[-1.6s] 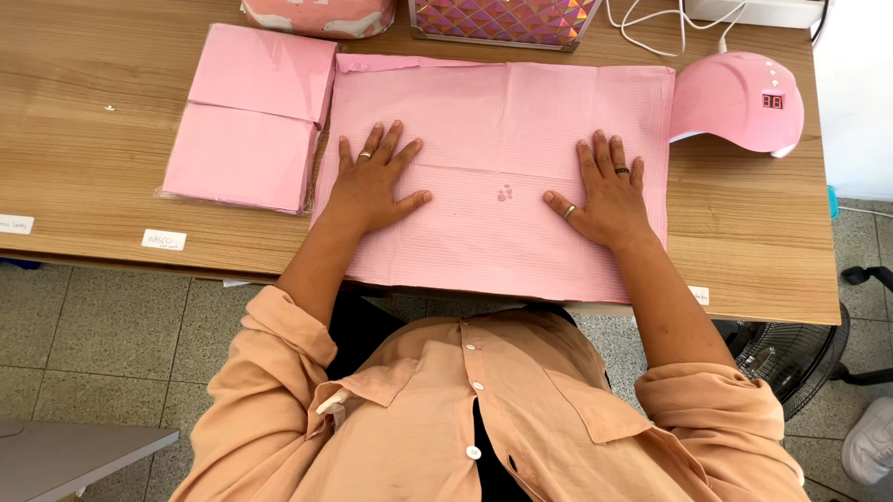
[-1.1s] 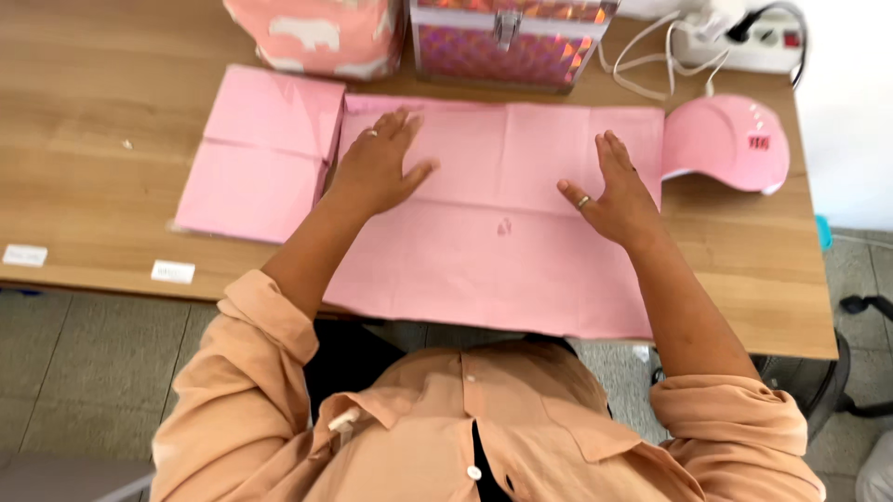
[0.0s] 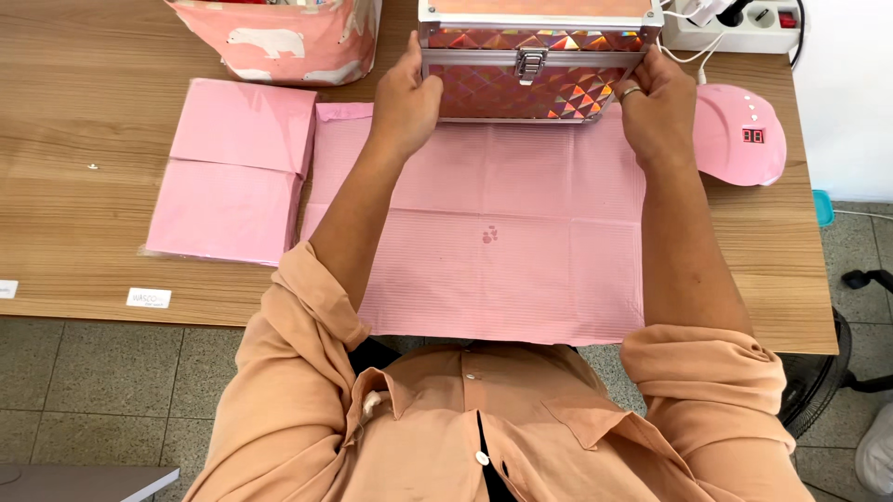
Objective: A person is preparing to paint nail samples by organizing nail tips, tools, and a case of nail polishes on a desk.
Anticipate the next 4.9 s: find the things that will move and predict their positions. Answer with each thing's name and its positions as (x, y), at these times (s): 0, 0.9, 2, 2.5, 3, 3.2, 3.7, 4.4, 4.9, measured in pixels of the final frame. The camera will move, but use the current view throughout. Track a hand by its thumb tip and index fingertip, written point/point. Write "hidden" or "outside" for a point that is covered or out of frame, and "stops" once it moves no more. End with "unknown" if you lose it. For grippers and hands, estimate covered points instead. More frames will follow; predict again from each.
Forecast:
holographic pink makeup case: (533, 56) (513, 36) stops
wrapped pack of pink sheets: (234, 170) (234, 170) (119, 236) outside stops
pink polar bear fabric basket: (286, 39) (286, 39) (286, 39) (290, 47) (314, 111) (297, 79) (286, 82) (283, 78) (279, 83)
pink paper table mat: (481, 223) (481, 223) (481, 223) (481, 223) (481, 223) (481, 223) (459, 229) (435, 226) (390, 224)
left hand: (427, 83)/(412, 30) (447, 256)/(425, 191) (260, 187)/(247, 156) unknown
right hand: (621, 91)/(611, 41) (499, 257)/(538, 201) (303, 185)/(302, 154) (347, 12)/(354, 16) (379, 106)/(377, 104) (382, 111)/(377, 104) (301, 77)/(302, 82) (308, 24)/(294, 26) (285, 95)/(292, 97)

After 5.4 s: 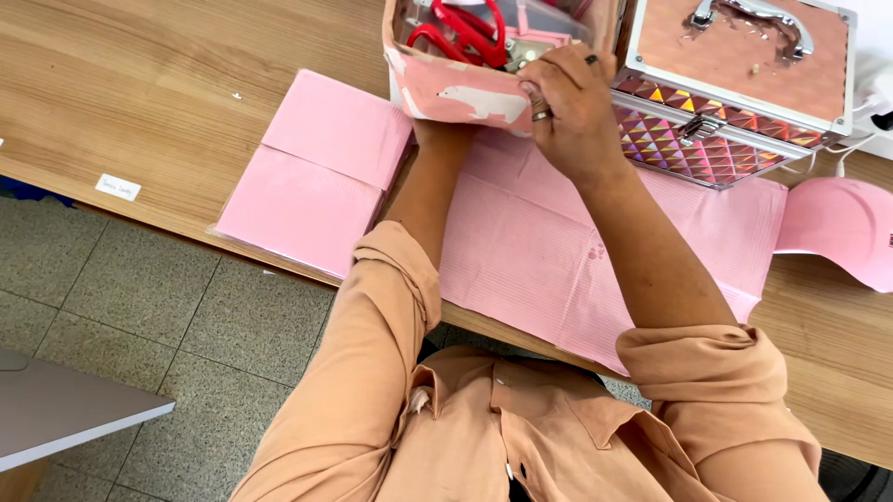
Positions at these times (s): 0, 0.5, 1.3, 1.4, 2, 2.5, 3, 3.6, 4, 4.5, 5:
pink polar bear fabric basket: (488, 64) (482, 45) (443, 61) (443, 61) (445, 44) (442, 26) stops
pink paper table mat: (586, 240) (586, 240) (591, 245) (591, 245) (597, 251) (597, 243) (599, 248) (589, 252) (593, 257) (596, 254) (600, 250)
left hand: (468, 107)/(457, 96) (432, 92)/(426, 74) (428, 158)/(423, 158) (456, 160)/(454, 159) (473, 60)/(492, 37) (507, 122)/(515, 106) (526, 174)/(512, 115) (574, 188)/(568, 150) (598, 202)/(574, 146) (597, 208)/(576, 155) (601, 199)/(578, 147)
right hand: (533, 72)/(528, 76) (538, 16)/(530, 19) (438, 246)/(450, 190) (427, 266)/(441, 204) (502, 173)/(511, 151) (496, 158)/(514, 111) (619, 107)/(665, 70) (721, 38)/(755, 9) unknown

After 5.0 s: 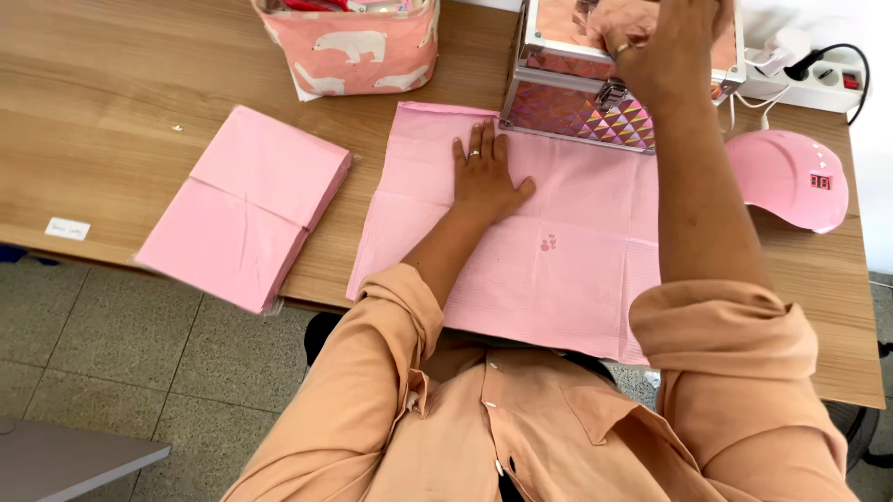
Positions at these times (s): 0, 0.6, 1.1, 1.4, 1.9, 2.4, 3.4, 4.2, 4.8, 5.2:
holographic pink makeup case: (617, 67) (622, 41) stops
pink polar bear fabric basket: (352, 45) (352, 45) (352, 15) (356, 13) (361, 38) (359, 15) (404, 61) (410, 57) (403, 54) (403, 54)
white tape roll: outside outside outside outside outside outside outside (366, 7) outside (293, 78)
red-handled scissors: (310, 8) (310, 8) (310, 8) (310, 8) (310, 8) (310, 8) (310, 8) (310, 8) (310, 8) (376, 73)
left hand: (528, 180)/(501, 133) (476, 233)/(452, 189) outside outside outside/(259, 2) outside (332, 75)/(327, 74) (368, 35)/(366, 36) outside (294, 90)/(302, 84)
right hand: (612, 36)/outside (484, 263)/(495, 228) (488, 191)/(497, 191) (424, 98)/(427, 117) (457, 211)/(432, 215) outside (454, 103)/(454, 97) (457, 112)/(452, 110) (433, 87)/(440, 94) (394, 68)/(400, 74)

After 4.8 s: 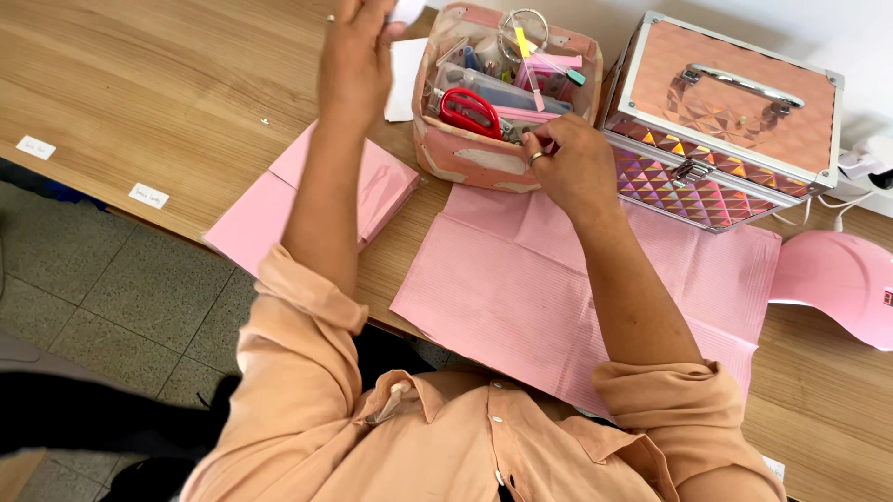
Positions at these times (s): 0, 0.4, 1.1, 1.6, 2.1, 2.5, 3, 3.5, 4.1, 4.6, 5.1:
wrapped pack of pink sheets: (310, 202) (310, 202) (310, 202) (310, 202) (310, 202) (310, 202) (310, 202) (328, 218) (403, 247) stops
white tape roll: (405, 8) (387, 97) (377, 93) stops
red-handled scissors: (470, 113) (472, 110) (337, 39) (374, 100) stops
red-handled nail tip cutter: hidden hidden hidden (472, 132) (424, 40) (303, 45) (398, 105) (397, 115) stops
pink box of gold nail stands: (527, 127) (527, 127) (527, 127) (527, 127) (527, 127) (527, 127) (527, 127) (527, 127) (499, 114) (515, 97) (523, 261)
left hand: (391, 29)/(396, 20) (388, 109)/(395, 105) (300, 28)/(322, 30) (350, 99)/(347, 101) (426, 55)/(428, 37) (341, 66)/(328, 43) (379, 105)/(392, 93) (304, 201)/(279, 183) (443, 112)/(460, 96) (481, 100)/(485, 82) (491, 237)/(491, 228)
right hand: (529, 138)/(533, 145) (496, 113)/(499, 119) (493, 77)/(502, 82) (516, 137)/(500, 143) (447, 78)/(460, 74) (383, 77)/(385, 57) (388, 184)/(392, 185) (370, 255)/(391, 206) (539, 113)/(533, 100) (541, 118)/(557, 95) (551, 248)/(549, 236)

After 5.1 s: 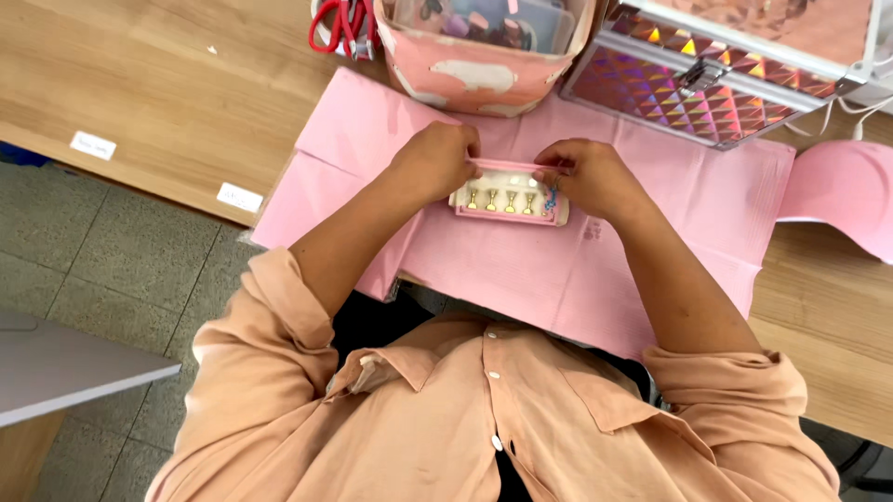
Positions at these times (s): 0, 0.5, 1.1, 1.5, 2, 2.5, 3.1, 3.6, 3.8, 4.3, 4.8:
wrapped pack of pink sheets: (349, 174) (349, 174) (349, 174) (349, 174) (349, 174) (349, 174) (349, 174) (323, 199) (358, 199) (385, 187) (385, 187)
clear case of painted nail tips: (481, 22) outside (478, 4) outside outside (384, 198) (382, 205) (377, 190) (367, 178) stops
soft gel tips box: hidden hidden hidden hidden (487, 24) (487, 24) (487, 24) (487, 24) (487, 24) (487, 24) (475, 3)
left hand: (475, 172)/(474, 161) outside (425, 1)/outside outside outside (330, 189)/(309, 157) (377, 243)/(377, 212) (324, 230)/(288, 172) (340, 241)/(309, 186) (329, 119)/(331, 96) outside
right hand: (541, 179)/(538, 167) (526, 5)/outside (522, 14)/outside outside outside (415, 163)/(410, 155) (433, 251)/(425, 183) (393, 273)/(417, 193) (374, 252)/(404, 190) (454, 107)/(463, 89) (522, 18)/(523, 3)

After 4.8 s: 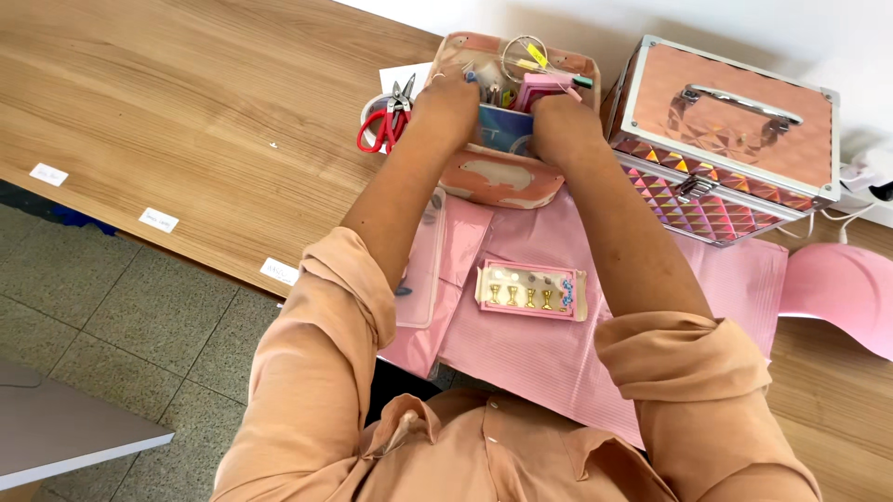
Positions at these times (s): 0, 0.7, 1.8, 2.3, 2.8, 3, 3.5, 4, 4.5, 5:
soft gel tips box: (502, 130) (570, 225) (582, 381) (621, 398) (642, 405) (638, 407) (623, 398) (612, 391) (618, 394) (622, 393)
left hand: (456, 113)/(465, 106) (521, 205)/(509, 166) (419, 300)/(397, 243) (589, 430)/(605, 397) (593, 427)/(608, 407) (597, 433)/(609, 413) (612, 280)/(613, 265) (563, 350)/(569, 311) (552, 422)/(556, 353) (567, 427)/(567, 365)
right hand: (541, 140)/(541, 129) (609, 219)/(633, 193) (596, 438)/(604, 352) (627, 454)/(648, 388) (640, 456)/(686, 378) (635, 455)/(694, 374) (629, 448)/(702, 379) (621, 442)/(677, 398) (624, 446)/(681, 410) (638, 428)/(653, 413)

